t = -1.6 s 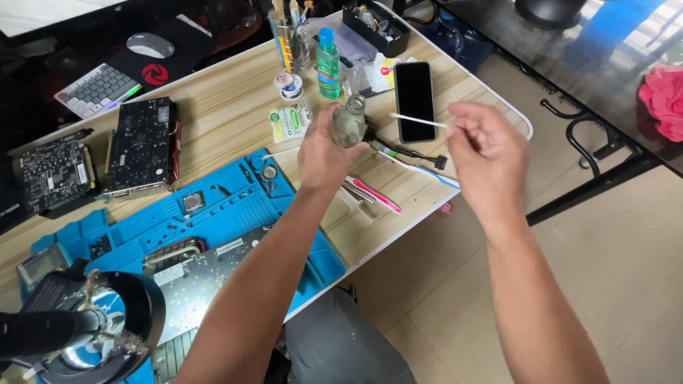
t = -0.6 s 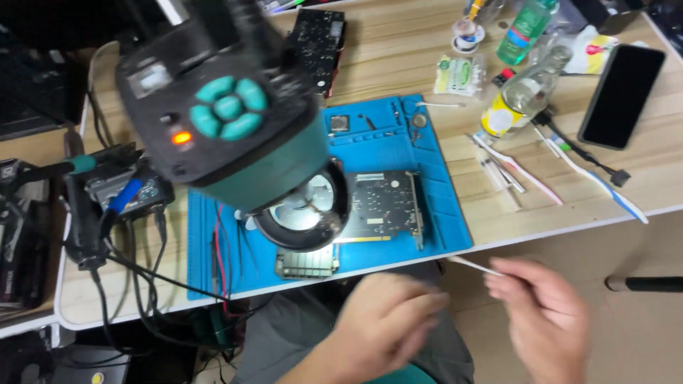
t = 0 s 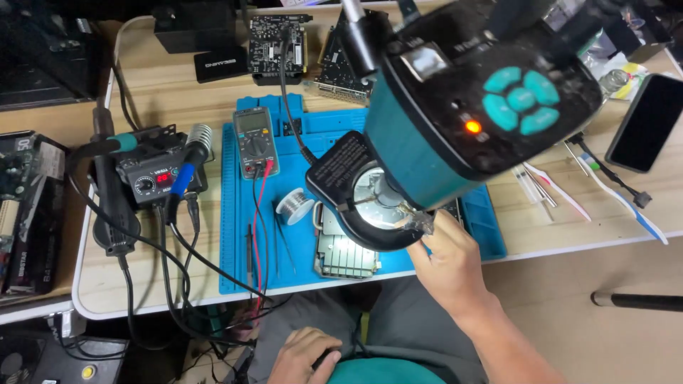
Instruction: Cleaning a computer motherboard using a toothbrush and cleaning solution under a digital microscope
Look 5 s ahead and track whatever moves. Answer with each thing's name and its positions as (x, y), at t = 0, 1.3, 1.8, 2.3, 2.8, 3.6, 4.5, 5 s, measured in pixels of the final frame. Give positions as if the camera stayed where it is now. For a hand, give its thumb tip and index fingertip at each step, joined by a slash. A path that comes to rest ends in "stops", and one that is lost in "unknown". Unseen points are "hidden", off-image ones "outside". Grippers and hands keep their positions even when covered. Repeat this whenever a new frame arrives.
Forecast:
left hand: (341, 348)/(345, 343) (338, 335)/(337, 334) stops
right hand: (425, 229)/(427, 247) (431, 234)/(434, 243) (429, 231)/(432, 242) (429, 227)/(431, 241) (422, 221)/(421, 234) (420, 219)/(420, 238) (415, 225)/(423, 247) (424, 221)/(426, 242)

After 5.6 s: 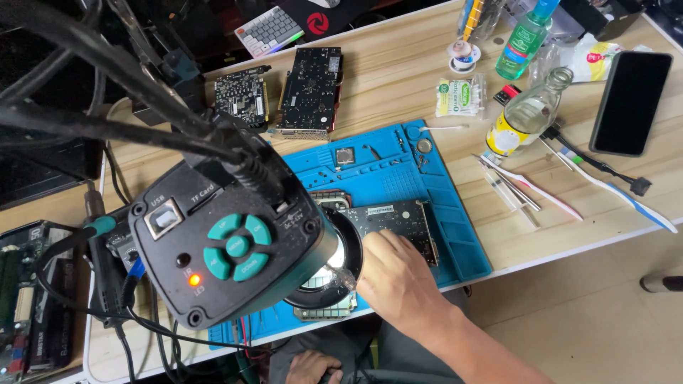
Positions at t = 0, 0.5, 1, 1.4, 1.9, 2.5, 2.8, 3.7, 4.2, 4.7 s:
left hand: (343, 366)/(342, 364) (343, 368)/(342, 364) (343, 368)/(344, 364) (342, 370)/(342, 364) (343, 367)/(343, 365) (343, 368)/(342, 363) (343, 367)/(343, 364) (343, 371)/(343, 365) (343, 373)/(347, 366) (477, 287)/(484, 286)
right hand: (378, 261)/(381, 280) (380, 269)/(384, 285) (376, 274)/(380, 286) (386, 272)/(390, 288) (374, 271)/(381, 289) (377, 266)/(379, 285) (379, 266)/(384, 289) (382, 269)/(392, 282) (376, 257)/(376, 272) (586, 234)/(578, 240)

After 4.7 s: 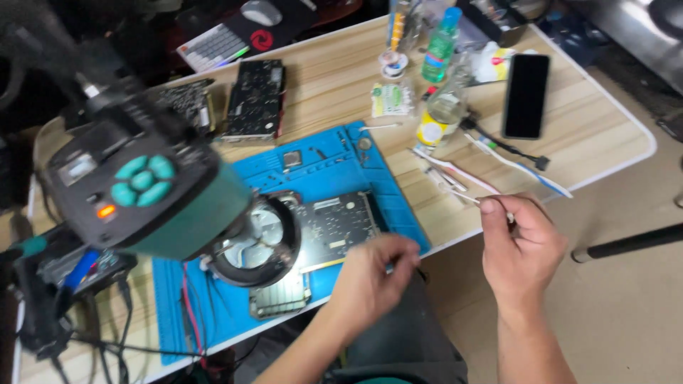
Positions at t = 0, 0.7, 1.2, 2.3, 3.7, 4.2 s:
clear glass bottle with yellow label: (443, 112) (448, 103) (462, 116) (468, 115) (412, 114) hidden
white cotton swab: (477, 202) (516, 156) (528, 88) (512, 114) (332, 250) hidden
left hand: (411, 259)/(418, 257) (468, 148)/(422, 100) (460, 146)/(443, 105) (451, 144)/(454, 97) (309, 353)/(310, 333) (265, 285)/(234, 263)
right hand: (489, 199)/(485, 205) (535, 155)/(530, 157) (554, 88)/(549, 87) (530, 125)/(539, 109) (345, 244)/(347, 249) (314, 249)/(313, 238)

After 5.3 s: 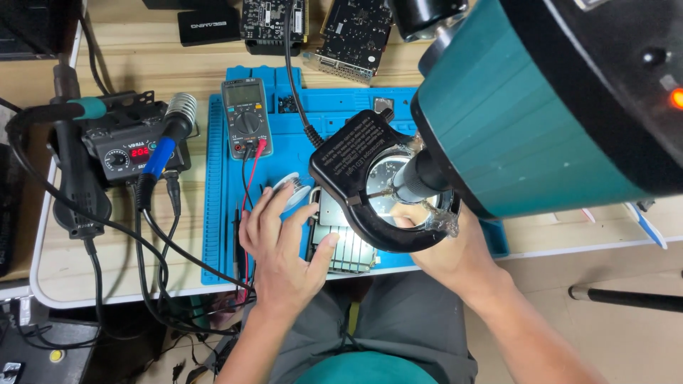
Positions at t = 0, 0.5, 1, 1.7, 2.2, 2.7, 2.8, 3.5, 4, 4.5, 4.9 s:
white cotton swab: hidden hidden hidden hidden hidden hidden hidden (459, 199) (488, 194) stops
pink and white toothbrush: (585, 211) (585, 211) (585, 211) (585, 211) (585, 211) (585, 211) (585, 211) (585, 211) (548, 169) (500, 213) hidden
right hand: (401, 210)/(405, 215) (401, 213)/(407, 225) (405, 214)/(412, 237) (395, 202)/(407, 235) (398, 203)/(408, 227) (399, 204)/(408, 215) (396, 208)/(404, 214) (477, 211)/(473, 208) (564, 184)/(566, 174) (508, 224)/(503, 206) (447, 237)/(446, 263)

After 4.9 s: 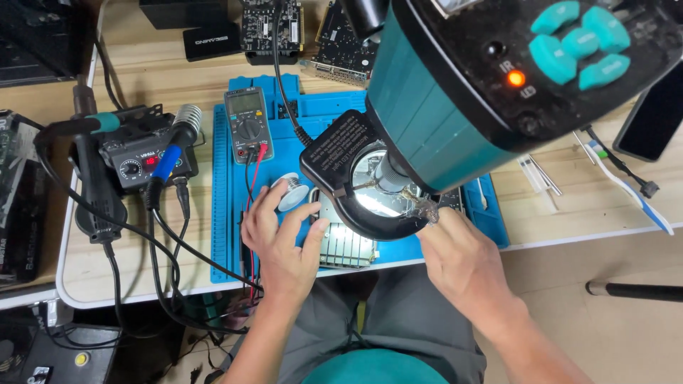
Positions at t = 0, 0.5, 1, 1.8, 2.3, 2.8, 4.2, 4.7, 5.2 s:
right hand: (440, 228)/(439, 253) (441, 230)/(444, 255) (433, 234)/(423, 241) (429, 228)/(411, 221) (428, 240)/(407, 228) (426, 232)/(404, 220) (428, 237)/(409, 230) stops

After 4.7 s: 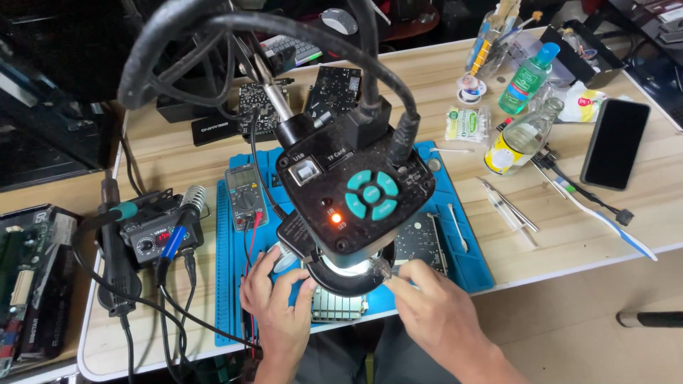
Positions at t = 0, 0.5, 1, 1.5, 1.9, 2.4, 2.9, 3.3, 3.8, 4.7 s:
left hand: (313, 282)/(309, 278) (312, 283)/(308, 279) (310, 284)/(309, 277) (313, 281)/(308, 271) (315, 279)/(311, 271) (314, 281)/(312, 273) (315, 281)/(313, 273) (315, 281)/(313, 272) (312, 283)/(310, 275) (294, 287)/(295, 268)
right hand: (411, 284)/(391, 280) (409, 284)/(391, 283) (406, 287)/(391, 283) (424, 277)/(406, 271) (423, 283)/(415, 295) (411, 288)/(414, 312) (423, 286)/(418, 302) (421, 290)/(416, 303) (412, 288)/(399, 287) (411, 292)/(389, 279)

